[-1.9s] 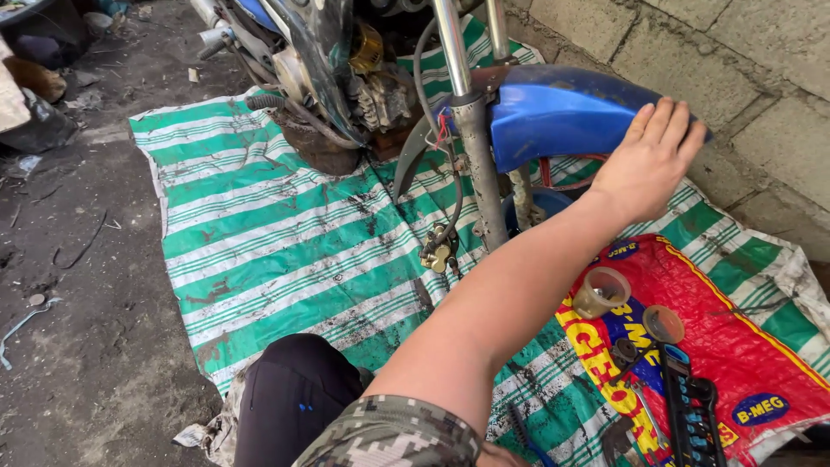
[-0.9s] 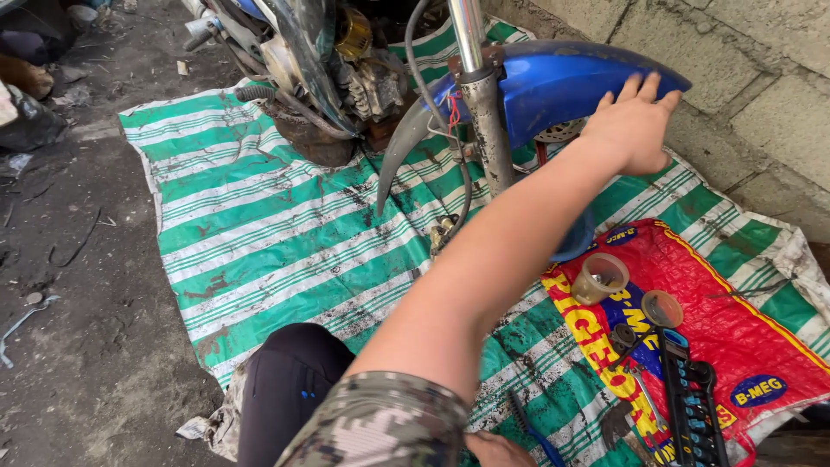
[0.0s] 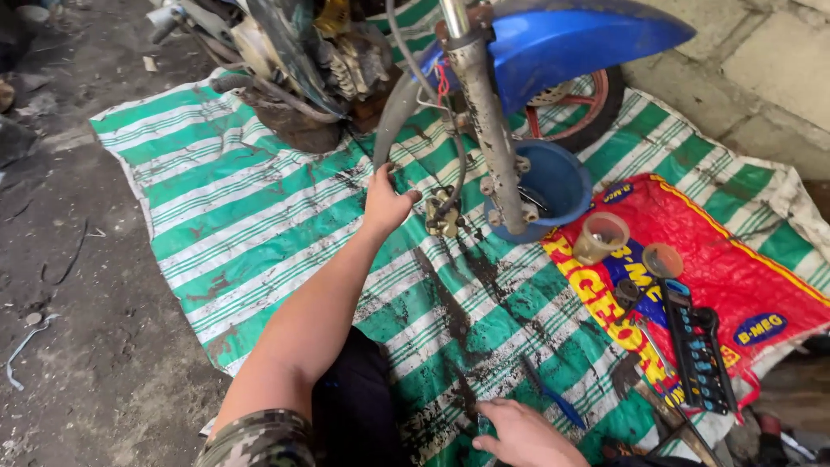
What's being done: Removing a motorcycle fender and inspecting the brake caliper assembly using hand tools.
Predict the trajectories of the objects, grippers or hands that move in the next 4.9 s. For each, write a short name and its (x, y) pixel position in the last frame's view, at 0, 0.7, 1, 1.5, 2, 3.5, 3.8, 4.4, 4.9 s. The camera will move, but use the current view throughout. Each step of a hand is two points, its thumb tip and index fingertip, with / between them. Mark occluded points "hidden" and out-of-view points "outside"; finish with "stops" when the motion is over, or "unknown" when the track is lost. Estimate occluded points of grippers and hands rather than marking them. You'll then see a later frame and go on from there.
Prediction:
gold brake caliper: (444, 214) (449, 204) (452, 219) (479, 246) (471, 251) (500, 197) (469, 206) (411, 191) (404, 191)
left hand: (416, 196)/(392, 165) (442, 226)/(444, 188) (449, 215)/(441, 204) (481, 222)/(470, 204) (476, 239)/(463, 216) (446, 181)/(503, 181) (415, 180)/(479, 178) (400, 170)/(413, 143) (386, 176)/(430, 169)
right hand: (479, 444)/(479, 411) (472, 448)/(472, 408) (474, 443)/(475, 408) (473, 435)/(475, 402) (472, 439)/(473, 405) (517, 304)/(563, 229) (488, 315)/(526, 233) (476, 334)/(488, 265) (471, 340)/(479, 279)

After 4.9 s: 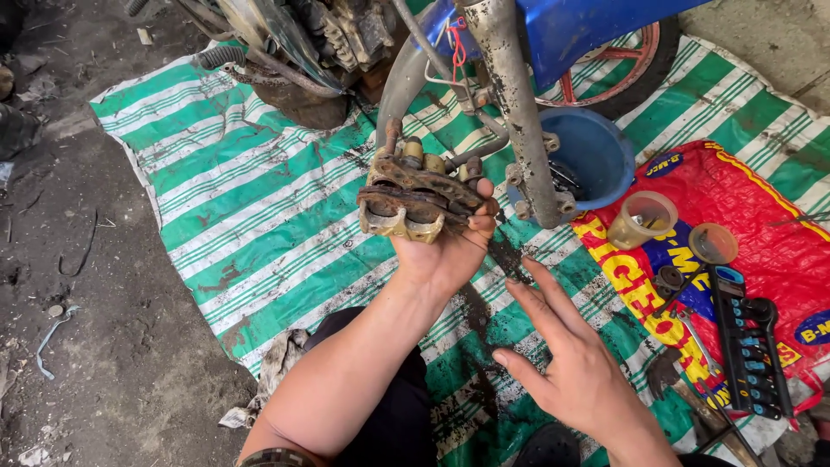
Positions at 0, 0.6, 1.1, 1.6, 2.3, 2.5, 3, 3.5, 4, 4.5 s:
gold brake caliper: (421, 195) (471, 268) (475, 240) (473, 212) (475, 183) (474, 201) stops
blue wire brush: (585, 372) (585, 372) (585, 372) (585, 372) (585, 372) (585, 372) (585, 372) (604, 348) (650, 140) (641, 147)
left hand: (402, 172)/(452, 162) (476, 250)/(482, 209) (490, 228)/(477, 206) (487, 209)/(472, 190) (499, 199)/(483, 176) (500, 230)/(494, 205) (485, 259)/(485, 231) (458, 222)/(451, 199) (478, 227)/(465, 201) (482, 241)/(472, 212)
right hand: (501, 357)/(510, 288) (522, 353)/(524, 300) (527, 358)/(530, 309) (528, 363)/(530, 313) (718, 354)/(738, 304) outside (590, 397)/(603, 380) (618, 372)/(623, 360) (598, 213)/(624, 183) (593, 209)/(603, 201)

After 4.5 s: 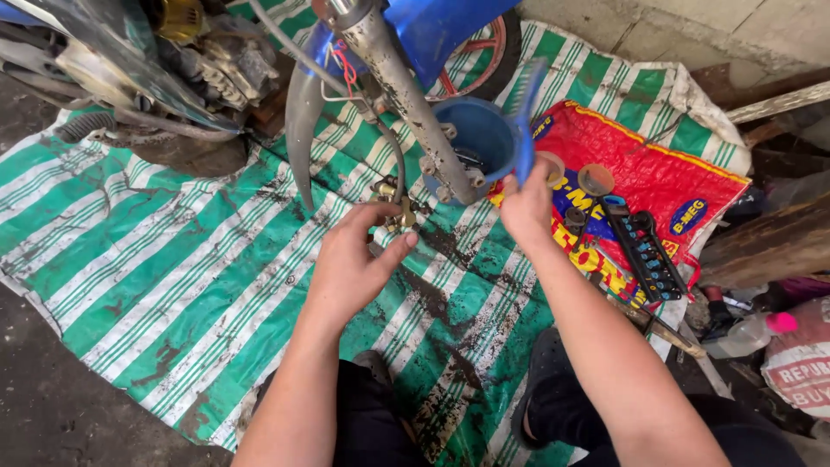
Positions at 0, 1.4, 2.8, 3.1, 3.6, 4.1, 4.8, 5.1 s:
gold brake caliper: (396, 208) (425, 195) (442, 178) (442, 178) (442, 178) (442, 178) (383, 169) (385, 163)
blue wire brush: (525, 119) (477, 182) (541, 292) stops
small yellow-handled screwdriver: hidden hidden hidden hidden hidden hidden (518, 179) (454, 134)
left hand: (413, 233)/(398, 209) (455, 194)/(419, 157) (427, 266)/(425, 236) (384, 279)/(381, 253) (373, 307)/(368, 281) (417, 290)/(406, 267) (399, 179)/(376, 155) (407, 153)/(383, 162)
right hand: (503, 182)/(509, 174) (493, 211)/(493, 230) outside/(828, 297) (699, 323)/(697, 308) (631, 293)/(649, 297) (646, 318)/(643, 317) (543, 190)/(538, 194) (469, 149)/(459, 138)

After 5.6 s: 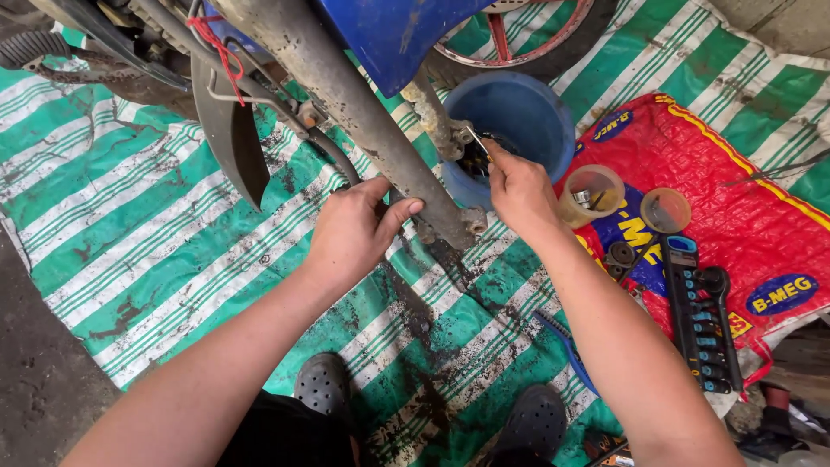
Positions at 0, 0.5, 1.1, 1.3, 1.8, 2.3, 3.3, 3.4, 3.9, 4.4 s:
small yellow-handled screwdriver: (480, 144) (474, 142) (472, 142) (471, 142) (468, 140) (475, 137) (472, 149) (473, 158) (481, 165) (475, 171)
right hand: (497, 164)/(483, 139) (492, 170)/(479, 144) (490, 169)/(476, 143) (491, 170)/(477, 144) (488, 169)/(475, 144) (491, 169)/(481, 142) (487, 180)/(476, 154) (490, 186)/(480, 162) (491, 185)/(482, 164) (486, 188)/(478, 168)

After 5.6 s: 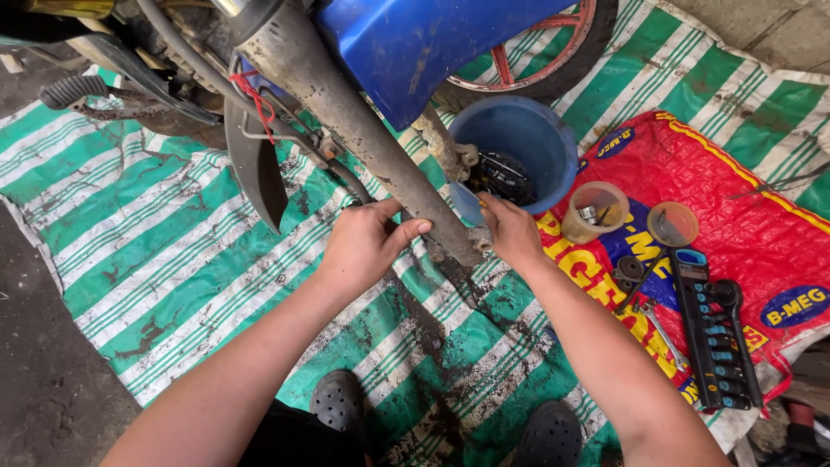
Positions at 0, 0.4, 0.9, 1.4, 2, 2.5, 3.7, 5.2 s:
right hand: (483, 209)/(476, 194) (490, 207)/(484, 191) (492, 201)/(484, 188) (495, 199)/(486, 188) (495, 192)/(486, 185) (505, 195)/(496, 190) (491, 197)/(485, 190) (490, 192)/(481, 191)

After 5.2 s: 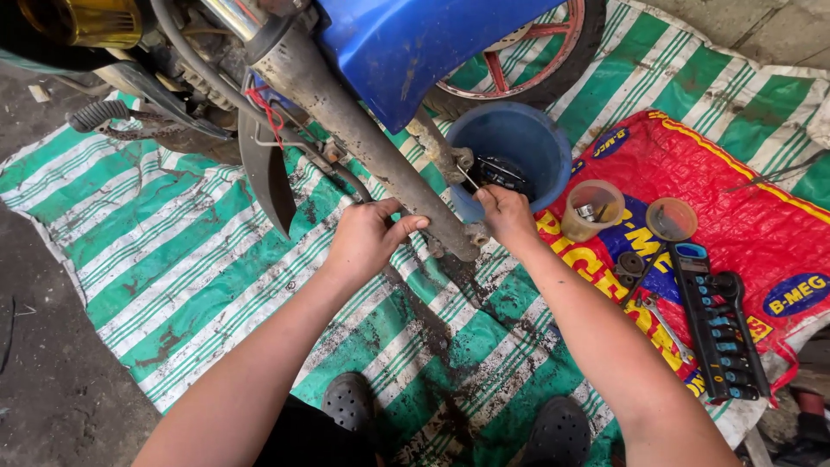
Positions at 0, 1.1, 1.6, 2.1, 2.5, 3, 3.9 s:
small yellow-handled screwdriver: (469, 180) (471, 189) (473, 180) (459, 149) (438, 124) (436, 121) (430, 138)
right hand: (482, 188)/(473, 189) (481, 201)/(475, 206) (483, 196)/(477, 200) (463, 157)/(456, 144) (457, 132)/(446, 119) (449, 126)/(440, 118) (453, 148)/(439, 139)

